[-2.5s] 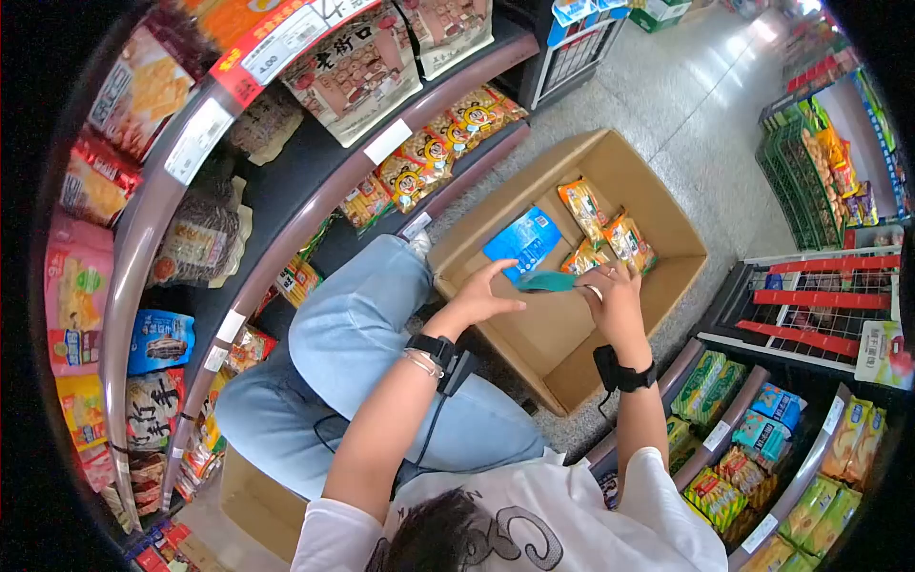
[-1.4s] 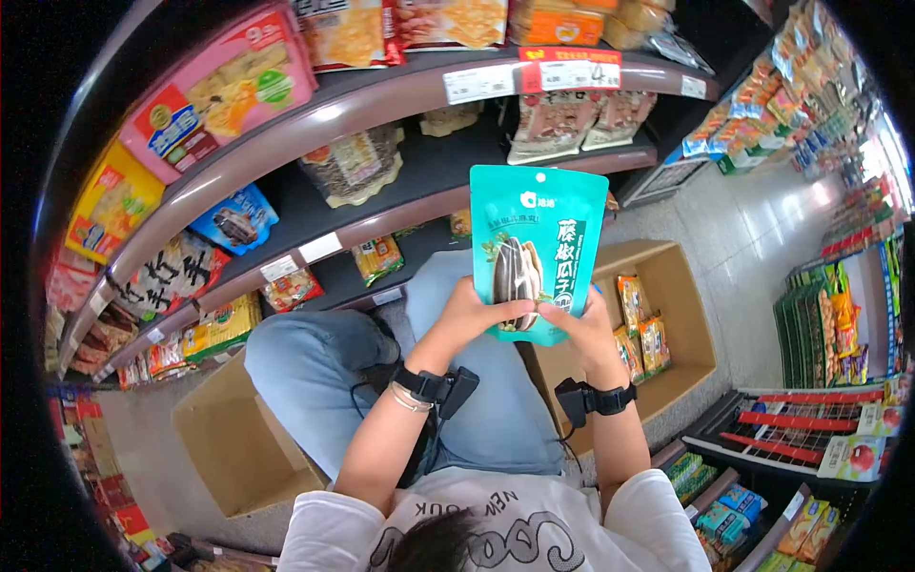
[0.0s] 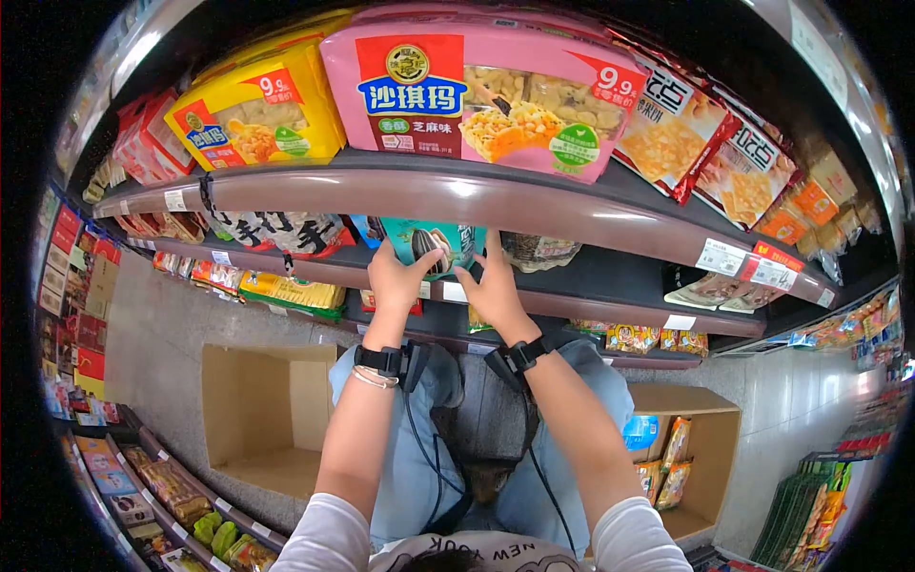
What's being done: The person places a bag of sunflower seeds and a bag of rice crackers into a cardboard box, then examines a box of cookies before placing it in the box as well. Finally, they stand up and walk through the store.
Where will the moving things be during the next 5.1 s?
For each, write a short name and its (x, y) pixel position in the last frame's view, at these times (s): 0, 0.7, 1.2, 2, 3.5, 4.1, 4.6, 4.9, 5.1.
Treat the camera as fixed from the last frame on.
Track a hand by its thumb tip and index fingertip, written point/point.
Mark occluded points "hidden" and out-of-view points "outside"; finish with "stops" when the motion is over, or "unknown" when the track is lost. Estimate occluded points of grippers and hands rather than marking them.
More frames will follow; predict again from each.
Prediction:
teal sunflower seed bag: (433, 239) (444, 238) (438, 238) (401, 241) (386, 220) stops
left hand: (435, 248)/(415, 238) (433, 223)/(421, 211) (411, 224)/(412, 218) (379, 233)/(379, 230) (401, 274)/(381, 255) (681, 446)/(681, 442) (656, 438)/(653, 436) (673, 445)/(670, 442) (679, 448)/(676, 445)
right hand: (457, 267)/(491, 215) (447, 250)/(476, 215) (445, 253)/(476, 216) (420, 258)/(446, 213) (484, 300)/(482, 281) (715, 471)/(712, 461) (610, 458)/(601, 458) (602, 443)/(594, 442) (605, 442)/(598, 441)

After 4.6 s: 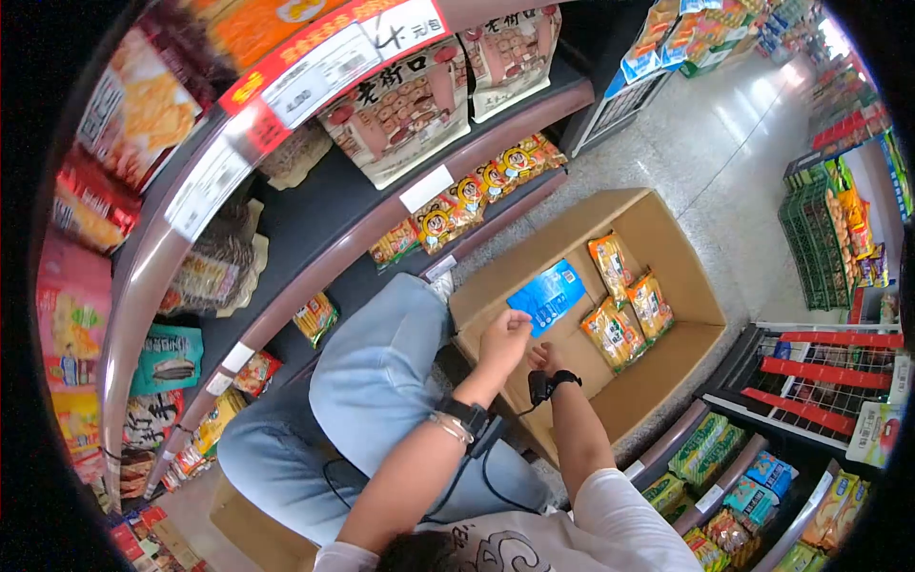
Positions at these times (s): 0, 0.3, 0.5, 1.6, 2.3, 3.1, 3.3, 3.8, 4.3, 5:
blue sunflower seed bag: (548, 296) (548, 296) (549, 297) (531, 375) (468, 326) (208, 406) (188, 398) (172, 364) (177, 360) (172, 356)
left hand: (528, 323)/(526, 320) (556, 316)/(553, 313) (566, 317)/(563, 313) (536, 382)/(536, 328) (466, 382)/(476, 366) (232, 449)/(226, 420) (208, 429)/(196, 405) (183, 376)/(167, 375) (187, 368)/(176, 375) (189, 380)/(168, 395)
right hand: (544, 340)/(540, 343) (535, 324)/(529, 326) (535, 322)/(529, 325) (597, 409)/(592, 427) (536, 391)/(566, 364) (254, 451)/(242, 407) (229, 416)/(210, 376) (193, 372)/(179, 318) (195, 360)/(180, 317) (206, 384)/(191, 353)

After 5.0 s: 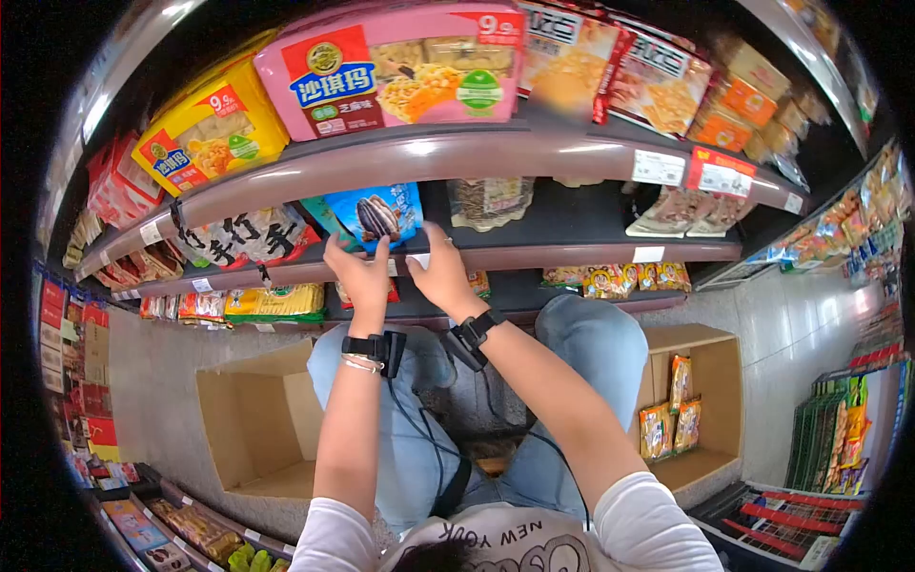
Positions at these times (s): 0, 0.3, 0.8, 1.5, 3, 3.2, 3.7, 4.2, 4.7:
orange and green rice cracker bag: (655, 430) (655, 430) (655, 430) (655, 430) (699, 393) (697, 379) (676, 386) (694, 373) (671, 356)
left hand: (383, 240)/(338, 233) (525, 260)/(512, 240) (702, 391)/(705, 376) (670, 399)/(666, 391) (683, 398)/(671, 384) (696, 387)/(689, 376) (675, 381)/(674, 372) (671, 364)/(661, 342) (669, 362)/(666, 350)
right hand: (413, 257)/(428, 222) (533, 257)/(532, 245) (766, 376)/(760, 369) (650, 450)/(642, 453) (689, 429)/(689, 421) (682, 425)/(685, 412) (694, 400)/(693, 386) (690, 387)/(694, 375) (686, 369)/(696, 355)

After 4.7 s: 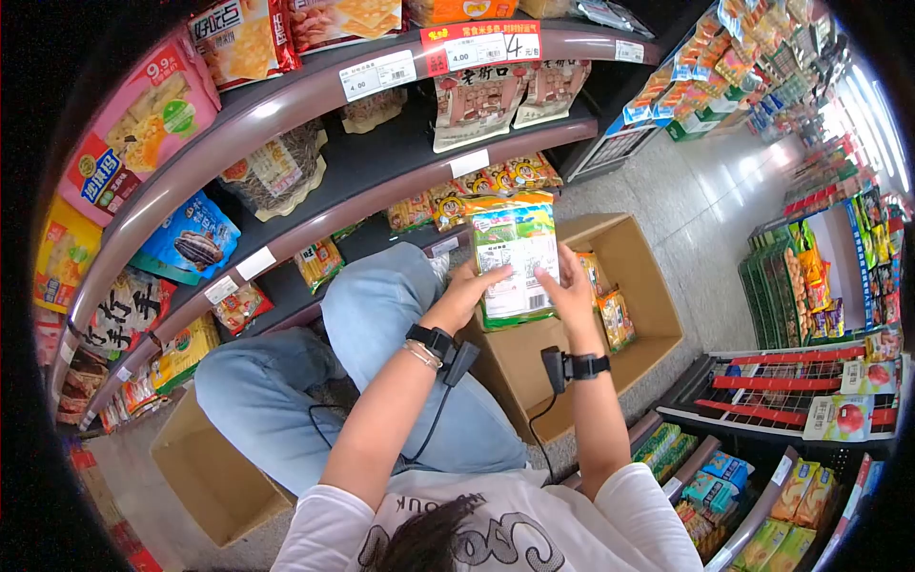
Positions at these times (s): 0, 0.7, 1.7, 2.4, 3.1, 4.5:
orange and green rice cracker bag: (515, 260) (487, 253) (327, 301) (316, 264) stops
left hand: (509, 269)/(509, 256) (453, 261)/(459, 235) (315, 306)/(320, 303) (295, 283)/(293, 291) (426, 223)/(428, 208) (553, 301)/(549, 298)
right hand: (541, 268)/(551, 249) (507, 301)/(509, 253) (346, 291)/(363, 284) (336, 266)/(343, 258) (454, 239)/(445, 219) (578, 330)/(569, 330)

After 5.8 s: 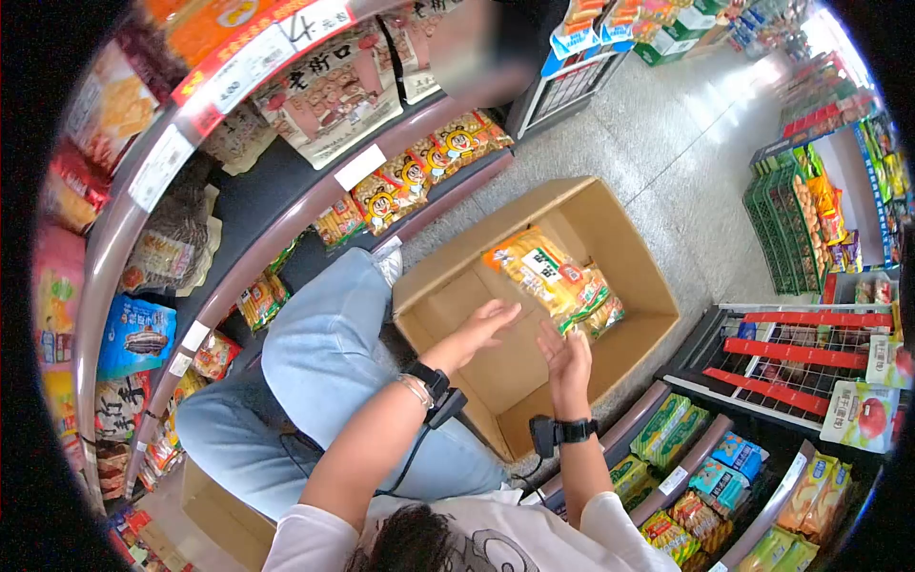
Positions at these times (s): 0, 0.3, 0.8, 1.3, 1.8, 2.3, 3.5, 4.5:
orange and green rice cracker bag: (538, 272) (462, 278) (445, 302) (443, 293) (412, 276) (437, 298) (270, 363) (256, 298)
left hand: (515, 306)/(513, 308) (457, 290)/(461, 275) (422, 321)/(431, 300) (413, 302)/(416, 280) (405, 296)/(412, 280) (405, 314)/(416, 286) (257, 368)/(266, 362) (245, 332)/(242, 332)
right hand: (573, 331)/(566, 327) (493, 369)/(491, 363) (475, 325)/(470, 302) (452, 321)/(456, 297) (442, 309)/(451, 276) (445, 320)/(449, 294) (264, 376)/(272, 357) (269, 323)/(280, 310)

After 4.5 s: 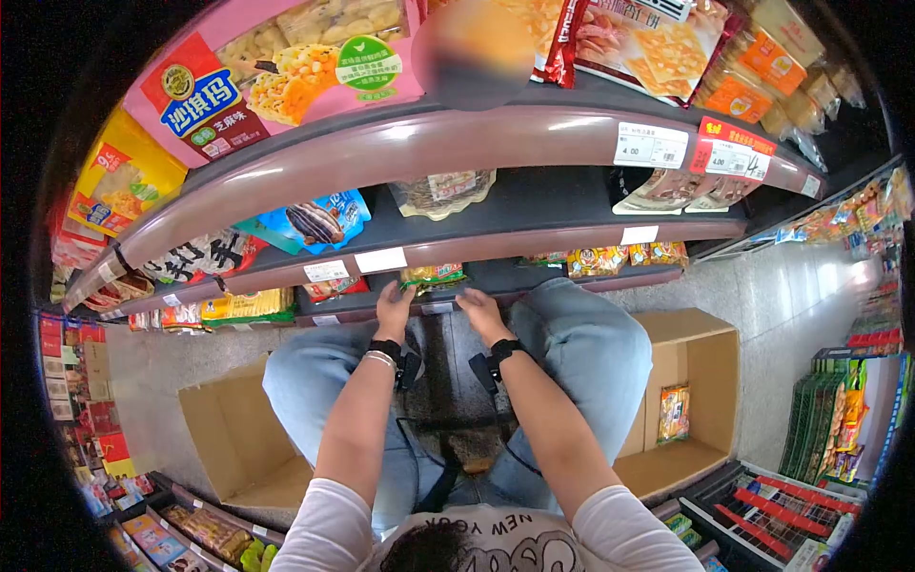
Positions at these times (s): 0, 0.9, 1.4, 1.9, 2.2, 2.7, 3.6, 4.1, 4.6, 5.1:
orange and green rice cracker bag: (673, 412) (673, 412) (673, 412) (676, 413) (665, 410) (685, 405) (681, 410) (675, 402) (692, 390) (670, 360)
left hand: (412, 284)/(398, 280) (706, 384)/(706, 373) (675, 398)/(673, 393) (678, 416)/(676, 409) (682, 418)/(679, 412) (674, 413)/(670, 408) (687, 415)/(684, 397) (682, 392)/(679, 381) (679, 378)/(671, 361) (676, 370)/(672, 353)
right hand: (455, 296)/(463, 288) (722, 383)/(722, 370) (665, 425)/(658, 423) (665, 435)/(662, 434) (648, 429)/(645, 430) (676, 420)/(675, 417) (705, 428)/(708, 413) (690, 425)/(689, 412) (695, 408)/(696, 397) (681, 391)/(695, 376)

